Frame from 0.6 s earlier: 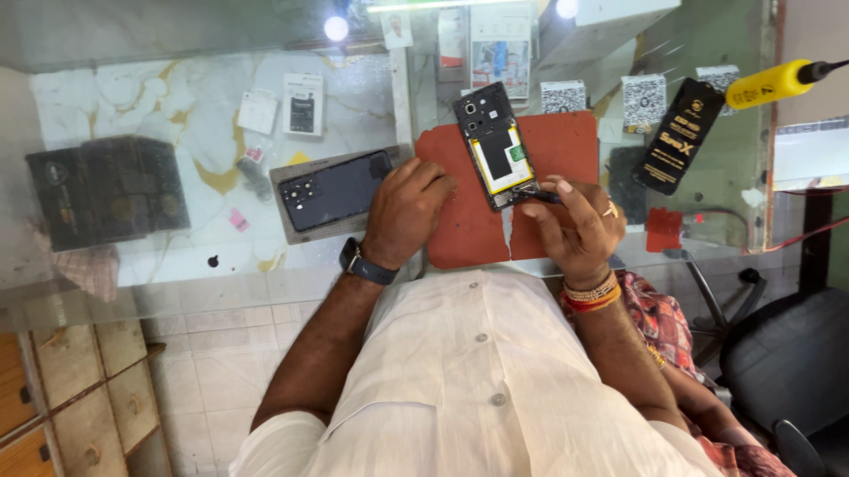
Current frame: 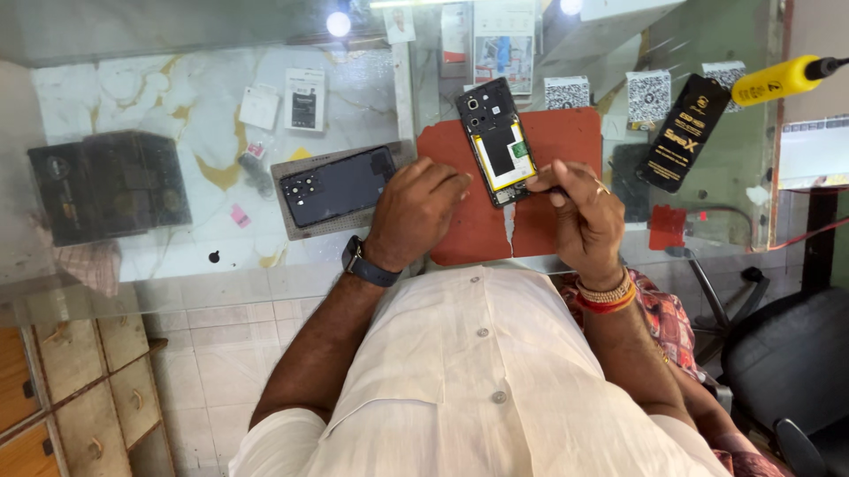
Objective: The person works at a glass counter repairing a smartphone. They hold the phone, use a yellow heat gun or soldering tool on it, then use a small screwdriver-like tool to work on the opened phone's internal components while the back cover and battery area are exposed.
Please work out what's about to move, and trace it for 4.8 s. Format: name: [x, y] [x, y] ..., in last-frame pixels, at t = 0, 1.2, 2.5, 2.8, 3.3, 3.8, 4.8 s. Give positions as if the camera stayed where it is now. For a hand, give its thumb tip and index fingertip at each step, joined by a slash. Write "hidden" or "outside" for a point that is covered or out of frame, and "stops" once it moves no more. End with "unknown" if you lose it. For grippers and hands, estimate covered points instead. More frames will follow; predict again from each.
left hand: [459, 194]/[467, 178] [492, 230]/[505, 195] [489, 230]/[506, 193] [490, 232]/[506, 193] [491, 233]/[505, 194] [489, 230]/[507, 195] [490, 205]/[487, 196]
right hand: [552, 190]/[552, 171] [553, 189]/[542, 158] [543, 188]/[558, 162] [543, 186]/[555, 159] [542, 191]/[559, 156] [553, 184]/[568, 154] [541, 189]/[582, 149]

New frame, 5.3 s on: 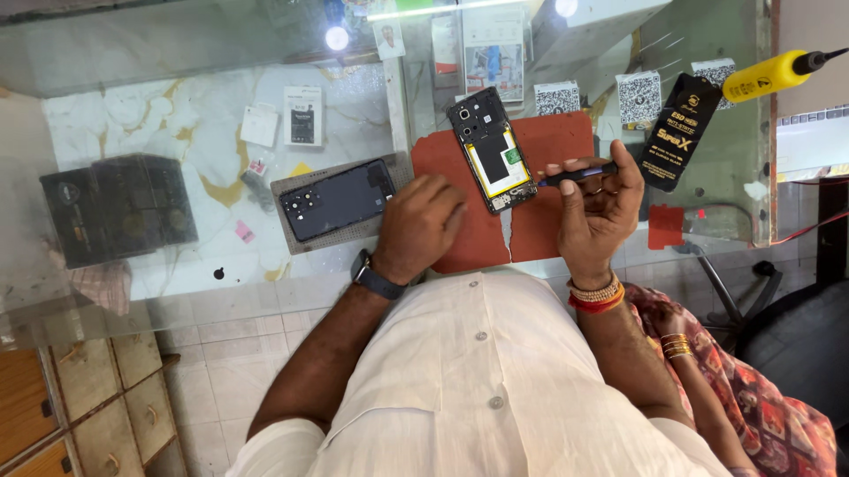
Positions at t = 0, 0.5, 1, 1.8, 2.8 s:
small black screwdriver: [576, 175] [569, 182] [550, 187] [552, 179] [548, 181]
left hand: [465, 210]/[460, 203] [499, 210]/[514, 200] [454, 188]/[468, 169] [501, 224]/[509, 214] [500, 223]/[509, 214]
right hand: [567, 180]/[615, 144] [563, 186]/[598, 157] [537, 187]/[565, 166] [558, 177]/[557, 153] [542, 184]/[556, 148]

